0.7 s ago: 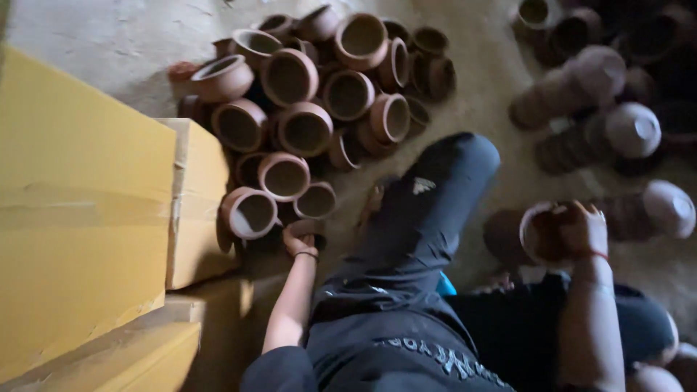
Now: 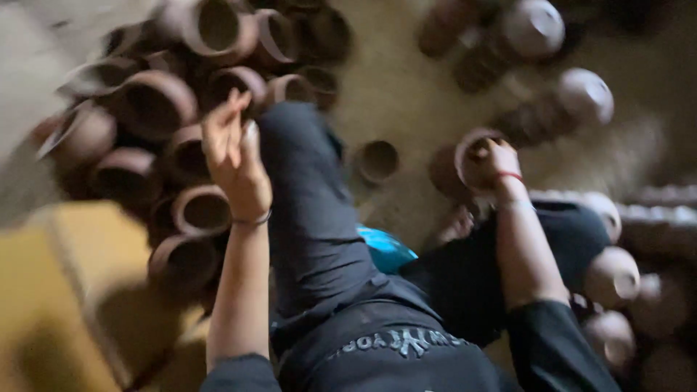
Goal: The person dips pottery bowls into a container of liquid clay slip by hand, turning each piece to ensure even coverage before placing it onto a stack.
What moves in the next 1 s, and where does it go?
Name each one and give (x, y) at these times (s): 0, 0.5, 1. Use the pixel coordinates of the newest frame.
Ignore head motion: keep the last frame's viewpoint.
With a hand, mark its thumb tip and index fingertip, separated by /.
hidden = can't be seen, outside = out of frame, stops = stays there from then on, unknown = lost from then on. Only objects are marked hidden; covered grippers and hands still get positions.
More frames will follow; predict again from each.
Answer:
left hand: (254, 129)/(245, 108) (461, 77)/(464, 41) (446, 113)/(445, 93)
right hand: (478, 162)/(484, 145) (475, 169)/(482, 150) (476, 178)/(483, 163)

